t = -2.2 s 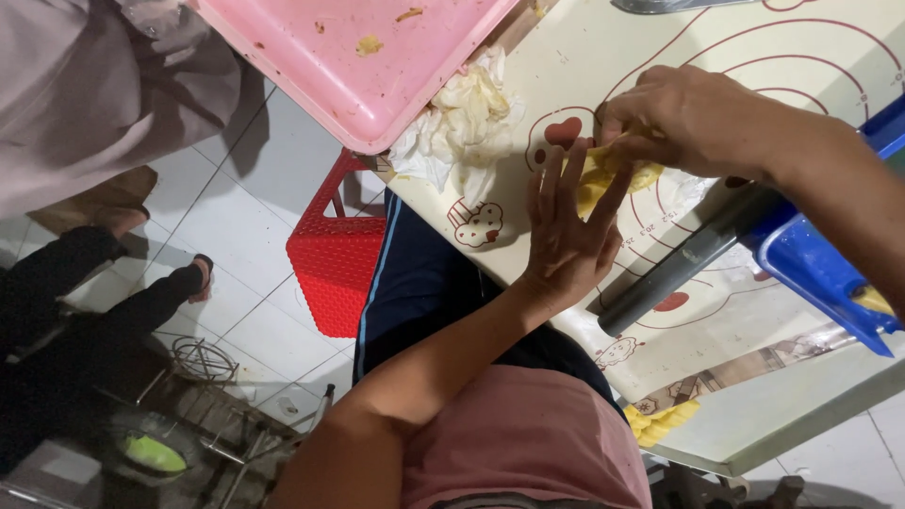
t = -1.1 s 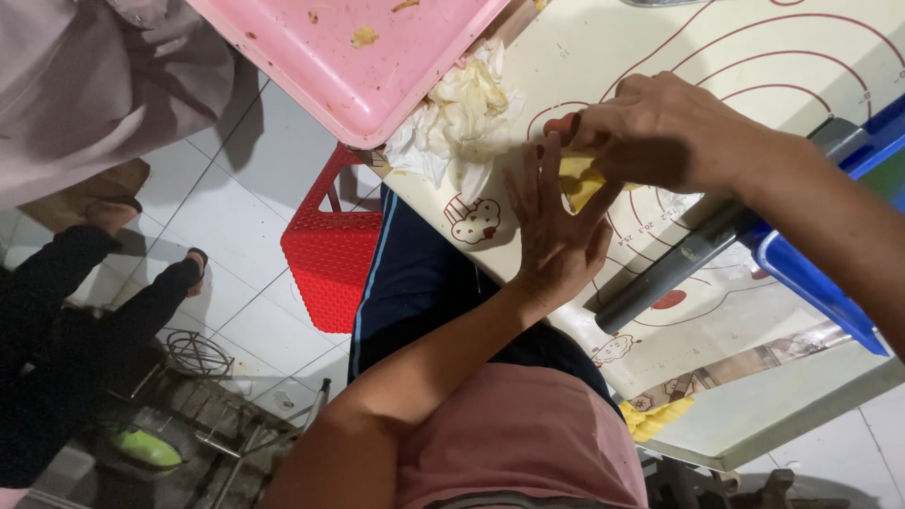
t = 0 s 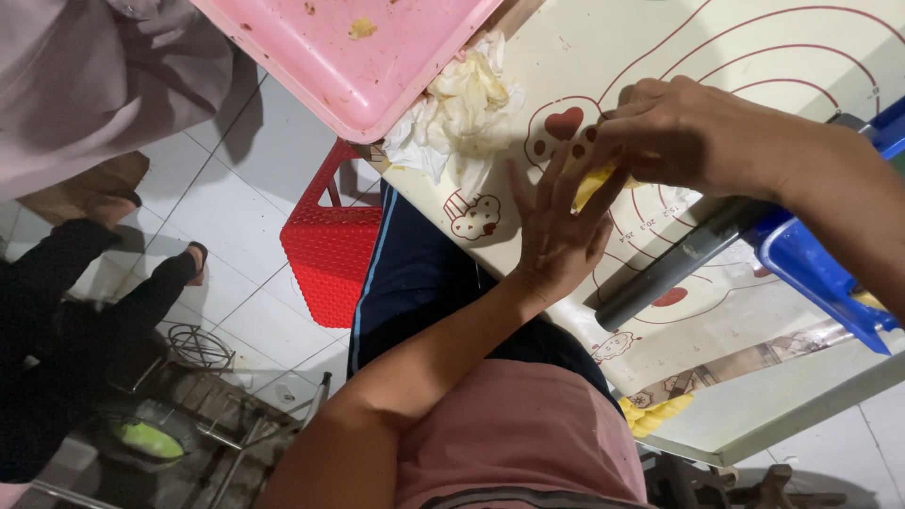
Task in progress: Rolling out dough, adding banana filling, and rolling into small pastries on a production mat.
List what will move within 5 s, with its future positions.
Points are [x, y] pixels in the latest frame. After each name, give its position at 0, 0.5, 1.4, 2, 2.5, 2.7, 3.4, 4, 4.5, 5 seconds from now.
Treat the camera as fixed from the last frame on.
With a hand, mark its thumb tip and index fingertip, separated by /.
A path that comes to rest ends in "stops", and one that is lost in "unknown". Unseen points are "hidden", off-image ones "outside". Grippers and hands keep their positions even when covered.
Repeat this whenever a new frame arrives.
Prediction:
yellow dough with banana filling: [611, 173] [623, 169] [644, 145] [650, 135] [651, 139] [646, 142] [671, 136] [672, 132] [668, 146] [659, 148]
left hand: [603, 213]/[627, 169] [635, 193]/[633, 160] [635, 181]/[625, 150] [635, 175]/[622, 161] [634, 185]/[625, 172] [620, 194]/[626, 175] [663, 170]/[655, 142] [656, 165]/[650, 136] [650, 165]/[648, 129] [647, 168]/[649, 134]
right hand: [637, 179]/[602, 165] [636, 165]/[595, 152] [650, 176]/[615, 153] [687, 190]/[638, 161] [649, 211]/[645, 190] [641, 201]/[645, 180] [699, 156]/[682, 139] [722, 119]/[702, 107] [674, 186]/[682, 167] [661, 167]/[657, 163]

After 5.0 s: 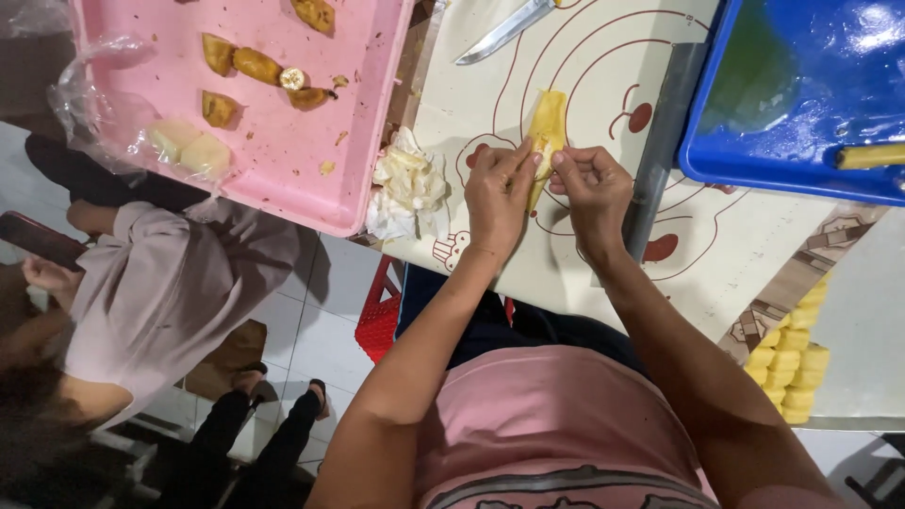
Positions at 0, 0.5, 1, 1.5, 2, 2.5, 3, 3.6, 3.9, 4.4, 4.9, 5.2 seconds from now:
yellow dough with banana filling: [546, 144] [542, 143] [535, 126] [532, 117] [529, 119] [524, 127] [518, 125] stops
gray rolling pin: [655, 163] [655, 163] [655, 163] [655, 163] [655, 163] [624, 154] [571, 218] [562, 194] [548, 206] [552, 208] [570, 177] [559, 185]
left hand: [541, 160]/[531, 140] [527, 159]/[528, 135] [543, 144]/[519, 129] [533, 141]/[516, 115] [532, 138]/[514, 116] [526, 136]/[508, 117] [521, 135]/[511, 104] stops
right hand: [557, 155]/[561, 154] [560, 154]/[563, 147] [552, 148]/[552, 134] [504, 172]/[514, 170] [503, 174]/[505, 174] [607, 170]/[645, 139] [546, 226]/[541, 180] [551, 200]/[541, 154] [532, 227]/[521, 186] [538, 213]/[524, 174] [544, 180]/[529, 145] [536, 209]/[523, 161]

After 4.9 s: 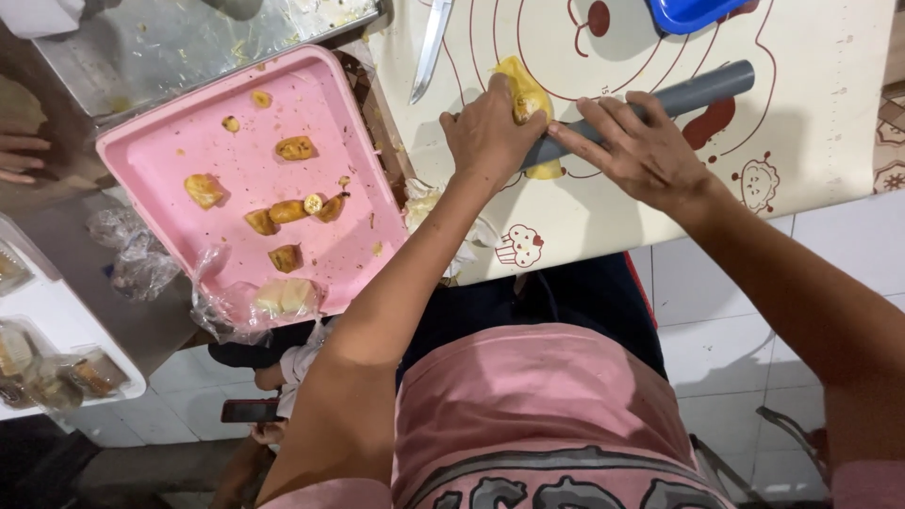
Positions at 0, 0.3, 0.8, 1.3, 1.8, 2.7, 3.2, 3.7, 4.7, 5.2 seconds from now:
gray rolling pin: [615, 120] [616, 128] [609, 154] [609, 169] [615, 128] [611, 158] [603, 179] [598, 187] [668, 114] [626, 153]
right hand: [594, 139]/[552, 124] [611, 163]/[562, 136] [609, 185]/[569, 159] [589, 187]/[559, 171] [588, 147]/[546, 137] [590, 162]/[558, 150] [587, 226]/[563, 208] [584, 201]/[561, 179] [655, 110]/[674, 81] [607, 173]/[572, 154]

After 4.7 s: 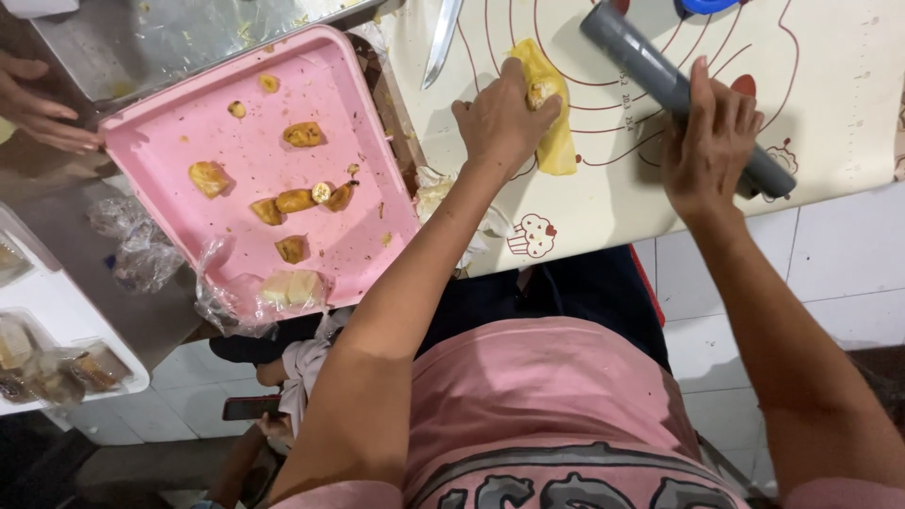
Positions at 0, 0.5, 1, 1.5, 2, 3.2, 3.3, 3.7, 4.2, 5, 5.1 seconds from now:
gray rolling pin: [689, 100] [642, 141] [632, 146] [623, 162] [632, 137] [625, 193] [644, 204] [669, 85] stops
right hand: [673, 96]/[696, 64] [622, 163]/[587, 143] [621, 169]/[581, 156] [607, 183]/[592, 167] [602, 153]/[574, 127] [619, 209]/[593, 181] [638, 211]/[621, 190] [655, 81]/[677, 51] [590, 159]/[593, 140] [562, 172]/[578, 165] [562, 173]/[574, 168]

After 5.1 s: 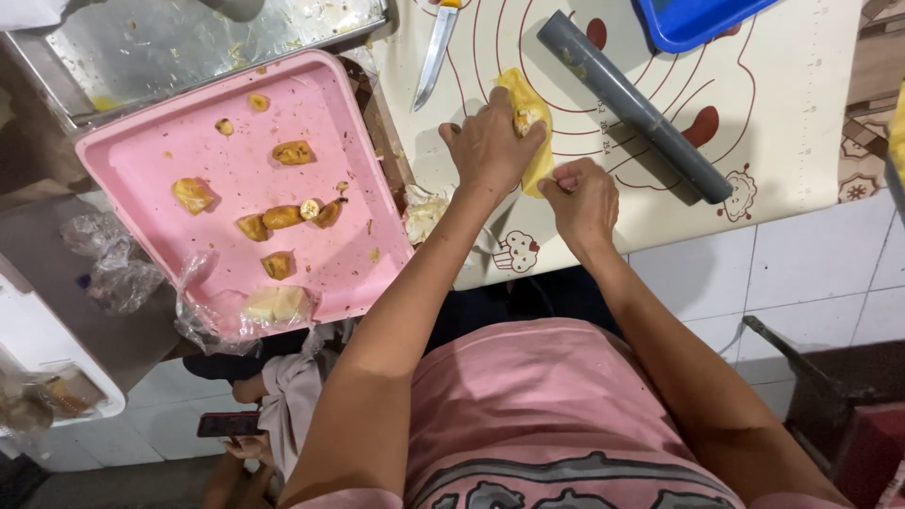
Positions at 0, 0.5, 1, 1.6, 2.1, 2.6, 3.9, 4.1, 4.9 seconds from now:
yellow dough with banana filling: [532, 127] [531, 129] [529, 129] [520, 118] [513, 116] [502, 112] [495, 110] stops
left hand: [537, 123]/[509, 112] [538, 123]/[510, 112] [535, 124]/[509, 113] [531, 124]/[503, 115] [511, 108]/[498, 115] [493, 134]/[490, 133] [495, 135]/[490, 126] [497, 132]/[493, 126] [497, 126]/[496, 121]
right hand: [546, 188]/[556, 184] [547, 187]/[555, 187] [537, 178]/[553, 172] [542, 154]/[548, 147] [534, 141]/[536, 140] [537, 122]/[533, 135] [531, 129]/[526, 123] [525, 128]/[525, 123] [508, 117]/[524, 101]

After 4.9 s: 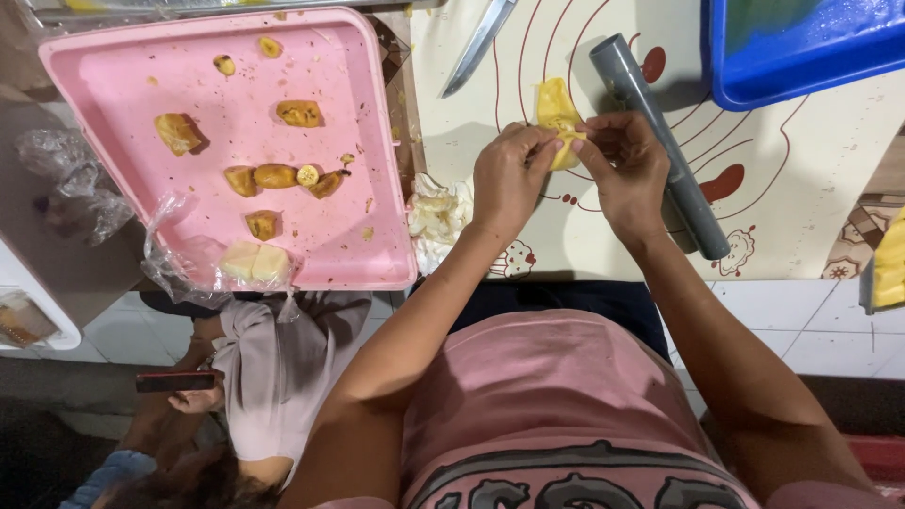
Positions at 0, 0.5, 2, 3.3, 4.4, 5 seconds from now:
gray rolling pin: [660, 147] [660, 147] [667, 149] [585, 116] [546, 100] [549, 76]
left hand: [555, 145]/[554, 138] [548, 137]/[549, 143] [567, 170]/[562, 132] [490, 128]/[503, 89] [504, 128]/[490, 60] [493, 90]/[501, 28]
right hand: [569, 139]/[589, 127] [572, 121]/[585, 116] [595, 164]/[614, 116] [560, 142]/[543, 91] [590, 108]/[581, 39] [610, 80]/[595, 31]

